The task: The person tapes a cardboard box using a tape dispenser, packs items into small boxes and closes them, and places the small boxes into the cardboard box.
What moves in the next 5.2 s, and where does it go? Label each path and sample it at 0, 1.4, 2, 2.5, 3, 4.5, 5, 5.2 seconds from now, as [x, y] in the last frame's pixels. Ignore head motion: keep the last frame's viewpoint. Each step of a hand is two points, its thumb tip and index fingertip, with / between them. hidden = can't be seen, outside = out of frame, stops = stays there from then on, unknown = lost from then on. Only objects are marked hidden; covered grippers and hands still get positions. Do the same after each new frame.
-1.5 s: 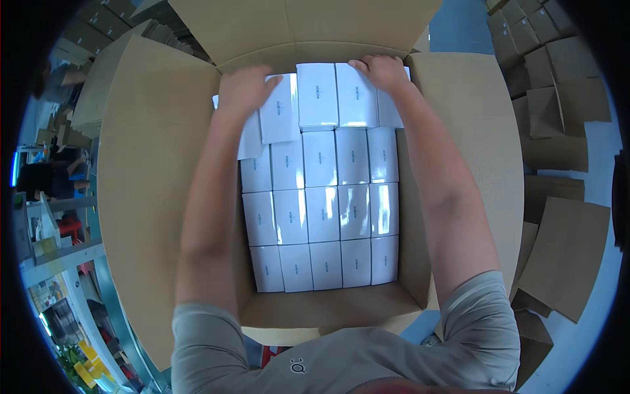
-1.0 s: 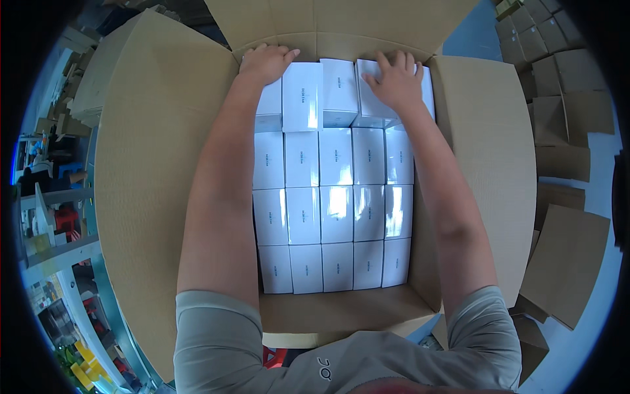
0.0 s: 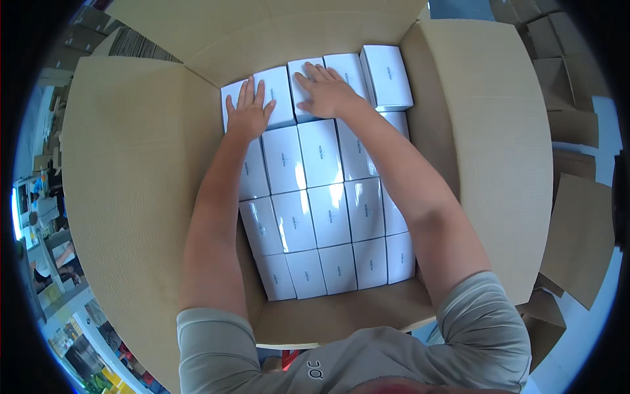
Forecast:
small white box: hidden hidden hidden outside outside [206, 373] [208, 373] [216, 382]
left hand: [264, 103]/[252, 84] [278, 118]/[259, 97] [299, 345]/[298, 333] [290, 368]/[296, 367] outside/[211, 390] [221, 365]/[213, 369] [218, 366]/[212, 375] [225, 374]/[216, 378]
right hand: [296, 97]/[297, 71] [333, 302]/[334, 267] [345, 280]/[347, 260] [327, 266]/[329, 249] [219, 357]/[215, 345] [206, 343]/[196, 345] [200, 343]/[187, 340] [201, 350]/[197, 356]

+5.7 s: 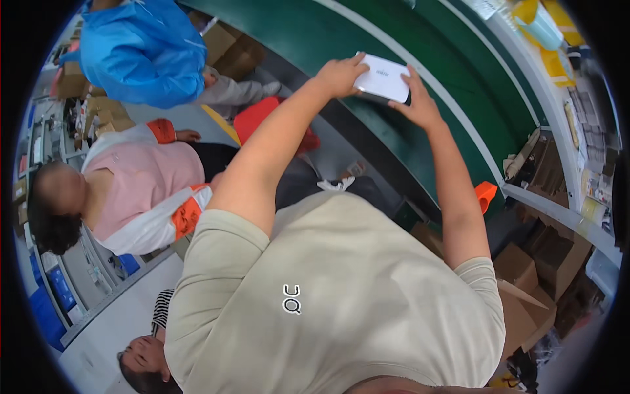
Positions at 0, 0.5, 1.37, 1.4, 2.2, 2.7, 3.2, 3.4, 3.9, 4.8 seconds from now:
small white box: [382, 80] [375, 74] [394, 78] [396, 79] [438, 111] [489, 145] [474, 154] [474, 152] [473, 154] [483, 161]
left hand: [361, 94]/[368, 70] [351, 84]/[361, 60] [369, 83]/[385, 65] [373, 85]/[389, 68] [411, 124]/[431, 120] [362, 129]/[364, 126] [371, 123]/[370, 121] [364, 119]/[364, 118] [350, 117]/[349, 120] [364, 1]/outside
right hand: [397, 99]/[405, 77] [382, 94]/[387, 66] [398, 99]/[401, 76] [401, 102]/[405, 79] [434, 148]/[443, 120] [462, 162]/[491, 153] [474, 154]/[498, 147] stops

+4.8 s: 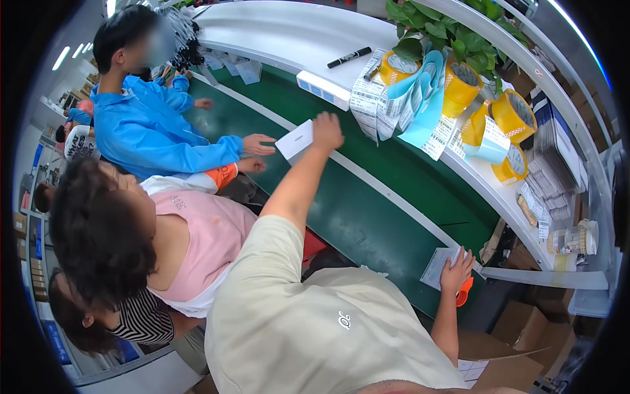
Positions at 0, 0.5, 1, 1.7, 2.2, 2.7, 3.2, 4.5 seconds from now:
small white box: [298, 142] [332, 153] [435, 264] [433, 257] stops
left hand: [339, 138]/[333, 120] [348, 160]/[354, 139] [444, 261]/[446, 233] [349, 263]/[344, 263] [332, 257]/[329, 254] [286, 258]/[285, 255] [310, 241]/[304, 241] unknown
right hand: [451, 261]/[464, 248] [450, 261]/[464, 249] [453, 256]/[463, 247] [441, 244]/[440, 234] outside [463, 342]/[428, 324] [367, 360]/[366, 365] [392, 387]/[395, 387]

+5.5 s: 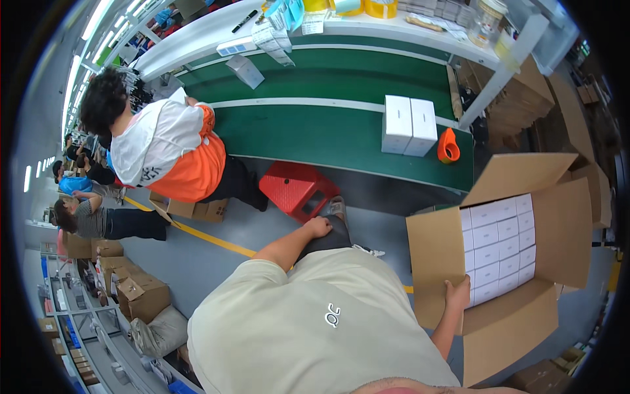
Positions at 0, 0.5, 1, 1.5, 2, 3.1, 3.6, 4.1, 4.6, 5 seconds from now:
left hand: [331, 226]/[328, 225] [340, 187]/[338, 188] [316, 194]/[312, 198] [311, 242]/[310, 247] [313, 230]/[313, 229] [265, 286]/[267, 284] [280, 275]/[282, 276] [269, 279]/[271, 281] [280, 267]/[281, 267] [289, 263]/[289, 265]
right hand: [448, 283]/[464, 277] [448, 245]/[466, 237] [405, 134]/[409, 119] [388, 118]/[391, 99] [389, 119]/[391, 100] [343, 176]/[339, 166] [319, 193]/[320, 186] [333, 214]/[334, 207] [365, 238]/[369, 231] [375, 247]/[378, 241]

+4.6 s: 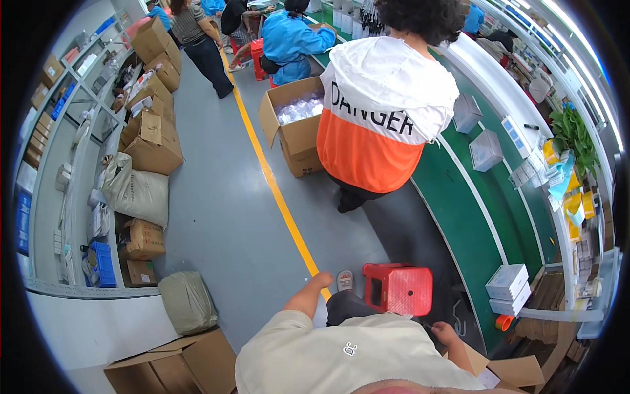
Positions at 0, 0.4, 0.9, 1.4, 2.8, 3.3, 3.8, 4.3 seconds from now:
small white box: [512, 300] [512, 300] [512, 300] [512, 300] [522, 295] [527, 294] stops
small white box: [485, 151] [485, 151] [485, 151] [485, 151] [485, 151] [494, 173] [494, 199] [516, 263]
left hand: [332, 279]/[330, 279] [344, 286]/[340, 285] [343, 295]/[337, 293] [363, 297]/[358, 293] [461, 263]/[455, 262] [510, 201]/[510, 190] [511, 189]/[509, 174] [497, 288]/[512, 270]
right hand: [431, 329]/[433, 326] [425, 338]/[426, 334] [447, 333]/[447, 328] [453, 344]/[453, 339] [516, 299]/[519, 295] [515, 277]/[523, 270] stops

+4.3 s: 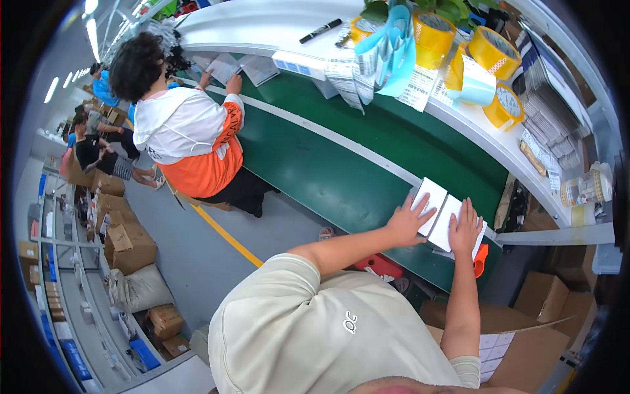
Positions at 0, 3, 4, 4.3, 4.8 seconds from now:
left hand: [422, 242]/[434, 210] [425, 238]/[442, 207] [283, 299]/[281, 297] [292, 305]/[288, 302] [309, 311]/[310, 306]

